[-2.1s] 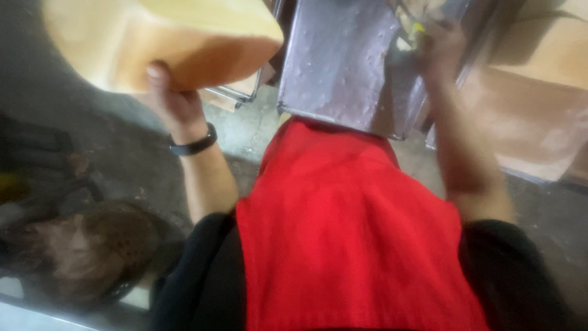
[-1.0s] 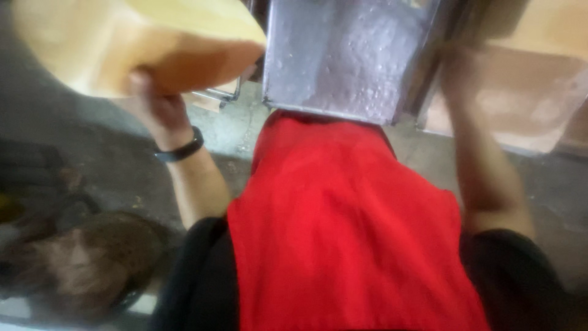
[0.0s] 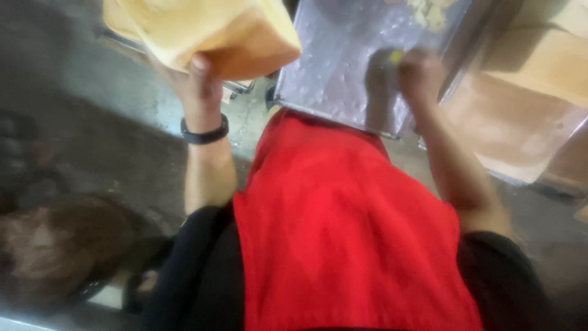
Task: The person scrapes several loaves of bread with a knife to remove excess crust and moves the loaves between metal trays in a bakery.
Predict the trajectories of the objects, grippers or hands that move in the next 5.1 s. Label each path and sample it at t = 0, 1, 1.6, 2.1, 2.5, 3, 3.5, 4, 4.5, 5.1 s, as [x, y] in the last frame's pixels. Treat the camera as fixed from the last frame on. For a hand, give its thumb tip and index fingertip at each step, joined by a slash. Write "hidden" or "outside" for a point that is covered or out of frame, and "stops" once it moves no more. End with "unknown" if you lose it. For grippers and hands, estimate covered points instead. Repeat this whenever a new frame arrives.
golden bread loaf: [211, 35] [208, 27] [348, 29] [356, 23] [354, 21] [351, 36] [359, 37] [363, 33] [351, 30] [341, 28]
long knife with yellow and green handle: [393, 56] [383, 63] [433, 4] [337, 49] [343, 48] [428, 6] [349, 26] [389, 32] [363, 37] [355, 47]
left hand: [197, 68]/[153, 17] [190, 59]/[149, 15] [339, 66]/outside [341, 66]/outside [337, 63]/outside [337, 70]/outside [341, 71]/[328, 7] [347, 69]/[331, 3] [334, 63]/outside [324, 61]/outside
right hand: [404, 58]/[401, 61] [393, 68]/[391, 70] [448, 35]/[468, 11] [395, 78]/[398, 65] [401, 72]/[401, 67] [445, 50]/[449, 31] [398, 66]/[399, 54] [436, 77]/[435, 71] [409, 86]/[413, 74] [412, 81]/[413, 71]

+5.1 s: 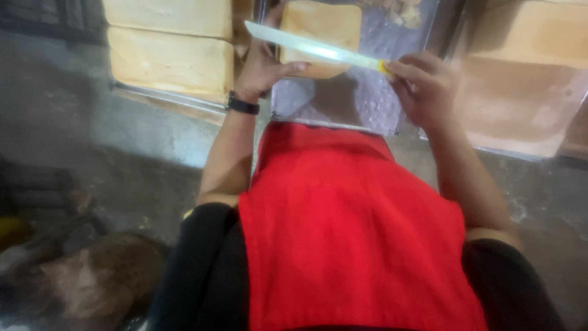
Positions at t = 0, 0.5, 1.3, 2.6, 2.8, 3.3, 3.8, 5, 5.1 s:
golden bread loaf: [321, 39] [315, 33] [354, 24] [345, 37] [333, 37] [330, 35] [331, 35] [330, 37] [325, 37]
long knife with yellow and green handle: [335, 53] [363, 46] [380, 88] [350, 54] [419, 24] [349, 53] [366, 45] [407, 36] [436, 31]
left hand: [309, 70]/[286, 4] [303, 63]/outside [304, 64]/outside [337, 76]/[315, 3] [329, 70]/outside [324, 69]/outside [324, 66]/[304, 1] [322, 67]/[301, 4] [321, 66]/[299, 4]
right hand: [395, 77]/[393, 67] [414, 67]/[412, 58] [397, 53]/[390, 51] [403, 74]/[403, 71] [457, 68]/[453, 61] [402, 80]/[403, 76] [423, 71]/[421, 66] [462, 76]/[461, 69] [476, 77]/[476, 71]

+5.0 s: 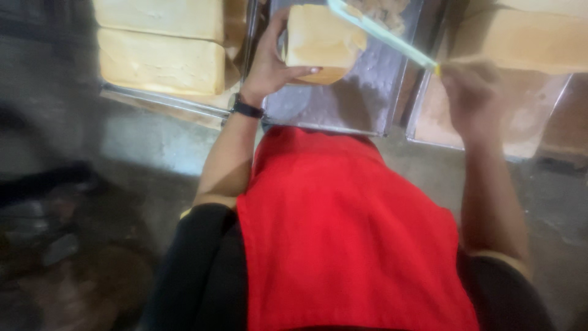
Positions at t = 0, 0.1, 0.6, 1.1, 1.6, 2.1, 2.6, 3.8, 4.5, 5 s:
golden bread loaf: [324, 43] [320, 43] [334, 49] [319, 61] [314, 63] [313, 66] [323, 67] [290, 54] [280, 57] [282, 58]
long knife with yellow and green handle: [400, 43] [427, 38] [377, 49] [377, 32] [307, 99] [314, 99] [319, 97] [406, 29] [365, 94] [417, 61]
left hand: [317, 72]/[296, 10] [316, 71]/[294, 10] [309, 4]/outside [273, 35]/[308, 26] [267, 32]/[299, 23] [271, 32]/[311, 25] [283, 36]/[316, 30] [250, 36]/[282, 22] [224, 34]/[261, 19] [227, 34]/[264, 19]
right hand: [453, 83]/[451, 75] [466, 83]/[466, 77] [353, 87]/[369, 52] [385, 53]/[366, 49] [353, 109]/[358, 97] [366, 108]/[370, 95] [370, 105]/[376, 92] [374, 62]/[374, 56] [405, 114]/[407, 93] [408, 88]/[405, 88]

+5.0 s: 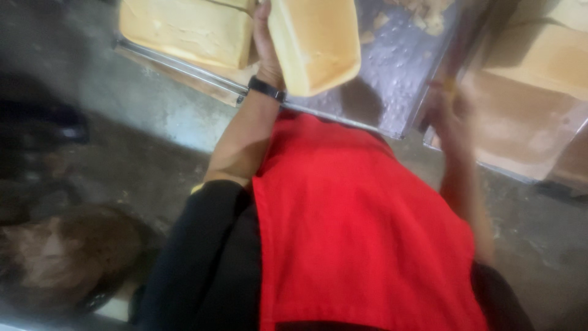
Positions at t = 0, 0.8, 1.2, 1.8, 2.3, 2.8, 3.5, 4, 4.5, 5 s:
golden bread loaf: [315, 39] [333, 40] [334, 34] [340, 39] [341, 44] [342, 47] [348, 49] [342, 47] [344, 49] [336, 45]
long knife with yellow and green handle: [452, 64] [383, 34] [425, 50] [403, 38] [419, 43] [403, 45] [422, 48] [403, 58] [448, 48] [405, 84]
left hand: [264, 2]/outside [321, 17]/outside [321, 18]/outside [332, 21]/outside [332, 27]/outside [339, 31]/outside [338, 32]/outside [338, 35]/outside [339, 36]/outside [321, 22]/outside
right hand: [437, 91]/[433, 91] [367, 55]/[365, 68] [422, 67]/[430, 49] [424, 78]/[428, 60] [419, 72]/[418, 60] [425, 86]/[429, 73] [425, 81]/[412, 83] [427, 87]/[419, 86] [445, 82]/[436, 83] [444, 114]/[445, 103]

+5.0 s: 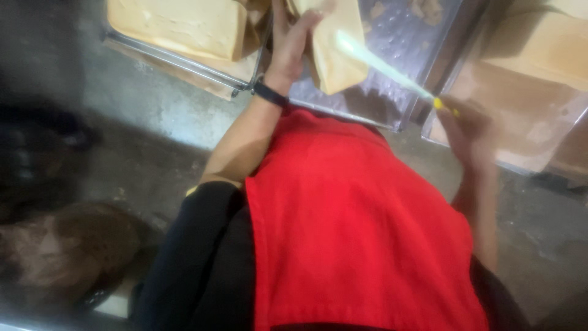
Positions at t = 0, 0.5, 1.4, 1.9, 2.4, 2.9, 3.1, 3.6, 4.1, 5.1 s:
golden bread loaf: [333, 39] [335, 39] [335, 38] [335, 39] [333, 38] [336, 43] [334, 42] [337, 43] [395, 49] [549, 118]
long knife with yellow and green handle: [402, 79] [396, 92] [405, 89] [431, 88] [389, 63] [411, 89] stops
left hand: [317, 15]/outside [316, 11]/outside [313, 10]/outside [312, 11]/outside [315, 12]/outside [328, 15]/outside [327, 16]/outside [330, 19]/outside [319, 10]/outside outside/[355, 9]
right hand: [441, 110]/[443, 98] [440, 114]/[443, 106] [444, 115]/[446, 106] [438, 110]/[434, 106] [413, 93]/[417, 86] [352, 52]/[352, 47] [356, 53]/[359, 48] [370, 53]/[404, 8] [403, 40]/[382, 29] [539, 136]/[531, 107]

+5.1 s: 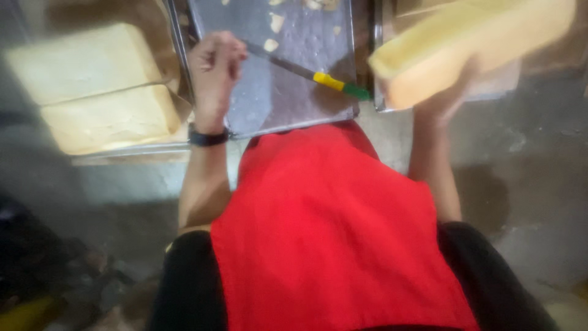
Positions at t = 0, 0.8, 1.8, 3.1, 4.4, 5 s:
golden bread loaf: [473, 46] [444, 24] stops
long knife with yellow and green handle: [303, 72] [303, 72] [303, 72] [290, 66] [262, 34] [232, 75]
golden bread loaf: [84, 63] hidden [61, 63] [182, 66] [225, 60] [225, 61]
left hand: [227, 36]/[240, 44] [122, 108]/[104, 105] [153, 118]/[124, 104] [240, 81]/[187, 42] [263, 82]/[228, 28] [253, 83]/[214, 26]
right hand: [475, 66]/[458, 40] [478, 21]/[512, 14] [151, 61]/[107, 44] [341, 77]/[344, 64] [344, 41]/[334, 24] [326, 78]/[317, 58]

